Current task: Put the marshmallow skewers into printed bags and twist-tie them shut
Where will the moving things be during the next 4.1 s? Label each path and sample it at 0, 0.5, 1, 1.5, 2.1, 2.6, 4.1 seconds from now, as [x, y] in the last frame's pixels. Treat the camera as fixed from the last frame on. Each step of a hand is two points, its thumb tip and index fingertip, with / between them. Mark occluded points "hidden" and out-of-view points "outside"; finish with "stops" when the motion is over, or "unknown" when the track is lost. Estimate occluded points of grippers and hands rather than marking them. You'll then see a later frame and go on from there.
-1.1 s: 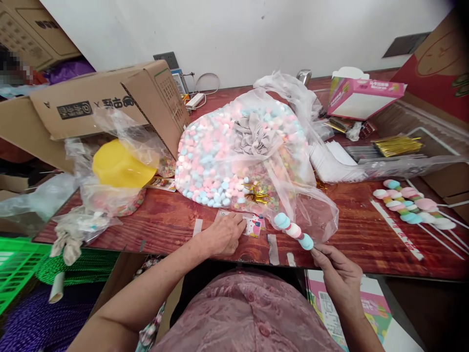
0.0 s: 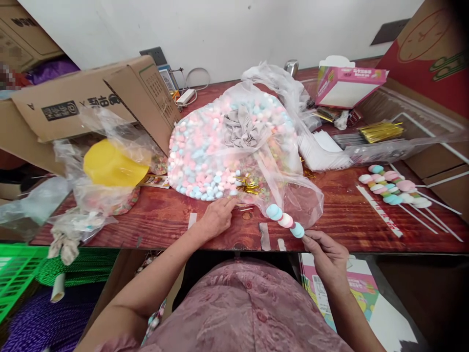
blue, white and pink marshmallow skewer: [286, 221] [285, 221] [281, 223] [267, 216] [259, 229] [253, 229] [248, 234]
small clear printed bag: [240, 204] [242, 211] [241, 214] [235, 214] [240, 223] [239, 229] [237, 234]
left hand: [227, 213]/[239, 203] [232, 212]/[233, 217] [231, 212]/[233, 216] [230, 214]/[232, 215] [236, 225]/[239, 223] [247, 239]/[247, 226] [245, 244]/[256, 231]
right hand: [304, 237]/[301, 237] [301, 238]/[300, 236] [300, 238]/[297, 237] [291, 232]/[288, 229] [292, 234]/[284, 233] [286, 233]/[279, 232] [284, 239]/[273, 237]

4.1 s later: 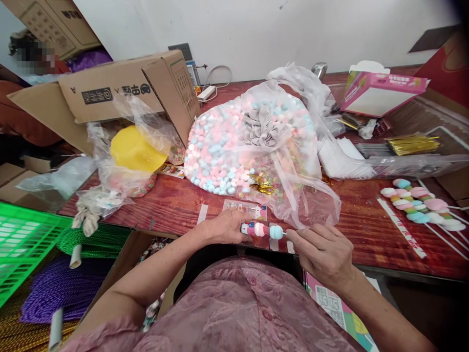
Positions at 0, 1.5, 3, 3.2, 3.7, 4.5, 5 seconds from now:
blue, white and pink marshmallow skewer: [259, 230] [246, 226] [239, 229] [241, 228] [246, 230] [240, 217] [250, 216]
small clear printed bag: [247, 229] [243, 227] [241, 230] [242, 228] [247, 230] [241, 215] [250, 214]
left hand: [255, 240]/[266, 228] [244, 250]/[255, 212] [255, 256]/[247, 240] [259, 254]/[247, 239] [263, 256]/[270, 236] [245, 199]/[246, 206] [249, 206]/[259, 210]
right hand: [297, 238]/[285, 235] [280, 227]/[267, 227] [269, 222]/[256, 221] [278, 223]/[263, 226] [255, 226]/[254, 231] [254, 205]/[256, 187] [257, 210]/[251, 209]

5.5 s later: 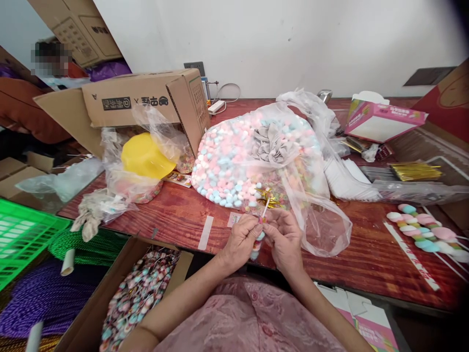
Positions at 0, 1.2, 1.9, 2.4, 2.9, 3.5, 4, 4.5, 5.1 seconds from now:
blue, white and pink marshmallow skewer: [257, 243] hidden hidden [237, 247] [247, 246] [233, 248] [219, 250] [221, 250] [235, 247]
small clear printed bag: [258, 242] hidden hidden [238, 244] [248, 243] [234, 247] [220, 249] [221, 248] [236, 246]
left hand: [263, 225]/[260, 241] [259, 242]/[259, 250] [258, 250]/[258, 259] [250, 229]/[247, 232] [261, 224]/[258, 234] [245, 226]/[245, 236] [231, 229]/[234, 237] [232, 229]/[235, 236] [246, 231]/[249, 237]
right hand: [265, 223]/[270, 212] [269, 234]/[263, 238] [265, 247]/[269, 258] [346, 204]/[338, 206] [289, 195]/[286, 201] [278, 193]/[268, 196] [293, 192]/[288, 196] [285, 196]/[284, 199] [250, 231]/[239, 225]

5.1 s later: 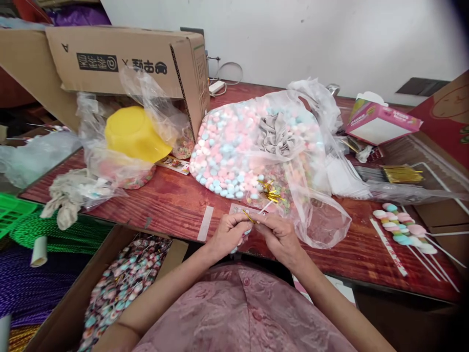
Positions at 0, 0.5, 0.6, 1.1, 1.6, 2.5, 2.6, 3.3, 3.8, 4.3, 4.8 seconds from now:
blue, white and pink marshmallow skewer: [240, 240] [245, 233] [248, 235] [262, 232] [247, 266] [272, 227] [275, 221] [276, 253] [261, 249] hidden hidden
small clear printed bag: [240, 239] [245, 233] [248, 235] [262, 232] [249, 266] [272, 227] [275, 221] [276, 251] [263, 248] hidden hidden
gold twist tie: [251, 219] [247, 216] [251, 217] [271, 232] [279, 256] hidden hidden [276, 224] hidden hidden hidden
left hand: [251, 224]/[253, 229] [253, 222]/[251, 232] [258, 223]/[253, 237] [268, 229]/[259, 245] [284, 278]/[274, 273] [286, 259]/[285, 269] [288, 278]/[284, 273] [284, 246]/[286, 234] [251, 251]/[269, 243] unknown
right hand: [256, 224]/[245, 218] [261, 231]/[261, 218] [260, 232]/[261, 230] [266, 234]/[265, 235] [292, 274]/[277, 273] [284, 233]/[281, 242] [284, 225]/[285, 235] [286, 227]/[279, 232] [268, 252]/[272, 256] [285, 231]/[280, 234] [289, 229]/[289, 235]

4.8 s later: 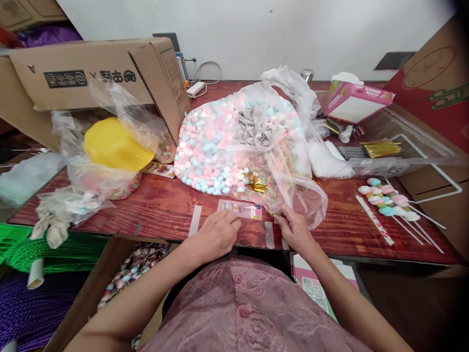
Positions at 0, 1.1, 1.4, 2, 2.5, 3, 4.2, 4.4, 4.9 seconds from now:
pink, white, yellow and blue marshmallow skewer: [375, 199] [375, 199] [375, 199] [375, 199] [375, 199] [375, 199] [300, 207] [287, 208] [276, 221]
small clear printed bag: [240, 209] [249, 210] [252, 210] [254, 207] [253, 208] [245, 206] [248, 209] [249, 210] [253, 217]
left hand: [234, 231]/[237, 232] [239, 211]/[245, 211] [232, 218]/[239, 221] [238, 213]/[243, 213] [238, 213]/[242, 217] [237, 212]/[241, 215] [239, 213]/[242, 214] [241, 213]/[243, 216] [245, 218]/[246, 220]
right hand: [277, 217]/[278, 223] [292, 184]/[286, 185] [340, 185]/[331, 183] [334, 202]/[322, 195] [335, 190]/[328, 184] [263, 181]/[259, 185] unknown

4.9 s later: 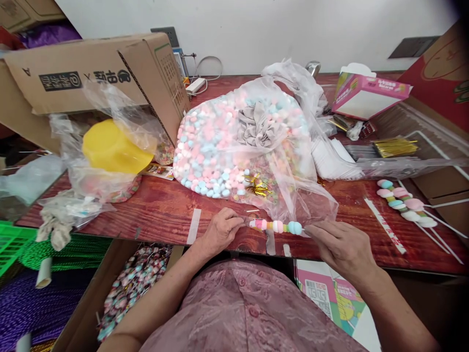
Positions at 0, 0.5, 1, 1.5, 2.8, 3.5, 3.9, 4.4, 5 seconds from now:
pink, white, yellow and blue marshmallow skewer: [276, 226] [266, 232] [251, 237] [254, 235] [245, 233] [250, 235] [244, 242] stops
small clear printed bag: [251, 223] [250, 229] [245, 236] [248, 235] [233, 233] [239, 234] [240, 243] [239, 243] [242, 245]
left hand: [243, 223]/[245, 224] [249, 232]/[253, 218] [253, 238]/[245, 234] [256, 246]/[251, 239] [232, 238]/[228, 237] [243, 242]/[239, 239] [253, 258]/[244, 246] [249, 255]/[240, 244] [253, 264]/[251, 241]
right hand: [315, 231]/[304, 231] [300, 240]/[291, 239] [287, 247]/[274, 245] [289, 235]/[279, 236] [284, 239]/[269, 235] [289, 242]/[274, 239] [280, 245]/[267, 245] [276, 245]/[268, 247] [256, 246]/[257, 252]

